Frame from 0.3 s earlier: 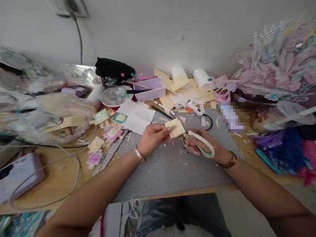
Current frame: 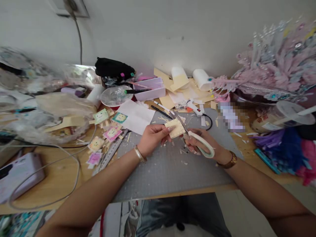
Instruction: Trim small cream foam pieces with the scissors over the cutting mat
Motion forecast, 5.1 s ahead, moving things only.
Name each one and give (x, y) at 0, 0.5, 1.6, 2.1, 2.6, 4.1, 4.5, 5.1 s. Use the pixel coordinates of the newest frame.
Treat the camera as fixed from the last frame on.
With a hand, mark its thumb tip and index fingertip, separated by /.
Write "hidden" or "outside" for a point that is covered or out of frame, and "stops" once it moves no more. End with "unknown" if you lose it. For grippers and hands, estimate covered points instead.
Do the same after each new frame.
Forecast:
small cream foam piece: (175, 128) (174, 128) (170, 127) (167, 127) (168, 127) (169, 124) stops
left hand: (174, 128)/(169, 140) (174, 127)/(169, 139) (169, 122)/(163, 133) (166, 119)/(162, 129) (170, 121)/(164, 122) (172, 128)/(170, 117) stops
right hand: (184, 140)/(186, 141) (180, 140)/(186, 143) (181, 136)/(180, 139) (179, 142)/(179, 141) (181, 136)/(182, 135) (181, 139)/(182, 140) stops

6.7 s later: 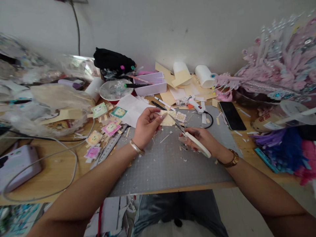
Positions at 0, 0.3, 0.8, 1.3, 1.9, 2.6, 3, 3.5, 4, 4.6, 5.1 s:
white-handled scissors: (188, 134) (188, 134) (190, 134) (194, 132) (193, 132) (192, 132) (192, 132) (197, 124) (195, 124) (195, 127) (190, 135)
small cream foam piece: (168, 118) (168, 118) (169, 117) (171, 119) (173, 121) (173, 121) (172, 120) (167, 115) (178, 131) (167, 116) (167, 117)
left hand: (166, 115)/(161, 112) (166, 115)/(161, 113) (168, 116)/(163, 111) (173, 122)/(165, 123) (175, 127)/(170, 132) (175, 127)/(171, 131) (174, 125)/(169, 130) (172, 119)/(169, 123) (181, 136)/(176, 137) (170, 116)/(166, 125) (169, 116)/(163, 128)
right hand: (181, 140)/(181, 140) (181, 140)/(182, 140) (182, 140)/(182, 138) (186, 139)/(184, 137) (184, 137)/(183, 137) (183, 136)/(181, 136) (182, 139)/(181, 135) (187, 129)/(189, 128) (184, 131)/(186, 123) (184, 132)/(185, 128) (180, 140)/(181, 139)

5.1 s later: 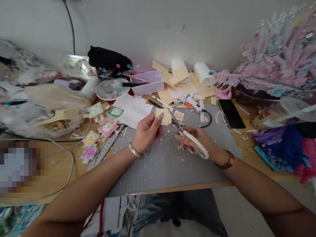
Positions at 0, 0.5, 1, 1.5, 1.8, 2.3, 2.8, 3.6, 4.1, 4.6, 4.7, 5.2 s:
small cream foam piece: (163, 117) (165, 117) (164, 118) (164, 118) (165, 118) (164, 116) (163, 115) (165, 118) (165, 119) (165, 120) (165, 120) (159, 109)
left hand: (165, 115)/(159, 127) (166, 115)/(160, 128) (165, 115)/(161, 128) (166, 115)/(161, 128) (166, 115)/(161, 129) (164, 114)/(159, 127) (161, 112)/(157, 126) (163, 115)/(156, 127) (163, 113)/(156, 126) (165, 113)/(156, 123) (164, 113)/(155, 123) (153, 106)/(151, 116)
right hand: (177, 139)/(178, 138) (176, 139)/(177, 138) (176, 139)/(176, 137) (175, 141)/(176, 137) (177, 140)/(177, 137) (177, 143)/(177, 138) (177, 143)/(178, 137) (178, 142)/(177, 140) (179, 146)/(177, 142) (177, 147)/(178, 143) (177, 146)/(178, 143) (180, 141)/(180, 133)

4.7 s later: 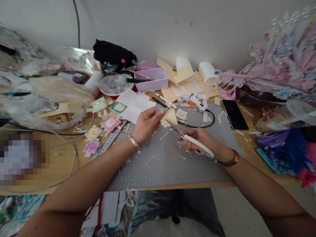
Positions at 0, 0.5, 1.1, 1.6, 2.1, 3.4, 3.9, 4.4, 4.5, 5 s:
white-handled scissors: (188, 138) (193, 131) (201, 118) (201, 118) (200, 120) (195, 123) (199, 123) (200, 119) (197, 120) (191, 123)
small cream foam piece: (168, 118) (163, 106) (179, 119) (179, 124) (179, 128) (180, 133) (179, 129) (181, 124) (180, 124) (176, 126)
left hand: (169, 110)/(158, 120) (157, 103)/(155, 113) (179, 122)/(169, 123) (181, 130)/(172, 130) (175, 132)/(172, 134) (169, 134)/(177, 131) (168, 131)/(177, 129) (173, 130)/(182, 120) (174, 129)/(179, 119) (179, 127)/(175, 122)
right hand: (179, 145)/(180, 142) (183, 139)/(183, 132) (187, 124)/(193, 121) (190, 125)/(192, 119) (189, 127)/(190, 121) (185, 133)/(186, 128) (189, 128)/(189, 123) (186, 125)/(193, 118) (185, 125)/(192, 118) (183, 129)/(187, 117)

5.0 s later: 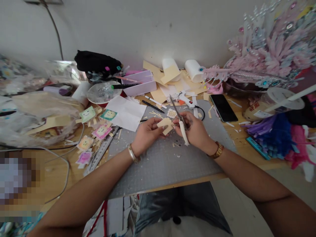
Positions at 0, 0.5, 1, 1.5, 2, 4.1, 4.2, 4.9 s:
white-handled scissors: (180, 121) (177, 121) (177, 122) (177, 122) (177, 123) (190, 113) (189, 114) (187, 121)
small cream foam piece: (166, 126) (156, 115) (155, 115) (155, 115) (156, 116) (173, 118) (173, 118) (156, 116)
left hand: (169, 127)/(165, 122) (158, 116)/(157, 116) stops
right hand: (173, 128)/(176, 116) (178, 126)/(176, 117) (178, 125)/(177, 116) (178, 126)/(177, 118) (177, 127)/(178, 119) (177, 122)/(182, 116) (177, 122)/(182, 117) (177, 124)/(178, 125)

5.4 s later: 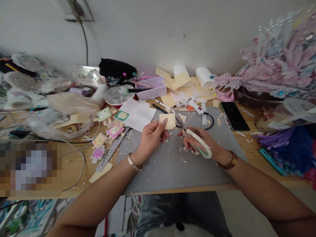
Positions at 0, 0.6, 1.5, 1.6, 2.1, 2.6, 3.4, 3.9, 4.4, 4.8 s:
left hand: (168, 120)/(167, 134) (168, 121)/(166, 135) (167, 119)/(164, 135) (166, 119)/(164, 134) (165, 118)/(164, 134) (167, 120)/(163, 135) (166, 120)/(163, 135) (166, 120)/(163, 135) (163, 118)/(162, 131) (163, 118)/(158, 131)
right hand: (182, 136)/(183, 140) (181, 137)/(183, 141) (181, 140)/(182, 139) (180, 142)/(182, 140) (179, 140)/(182, 140) (180, 144)/(181, 138) (178, 142)/(181, 140) (179, 143)/(181, 140) (179, 143)/(180, 140) (181, 147)/(182, 143)

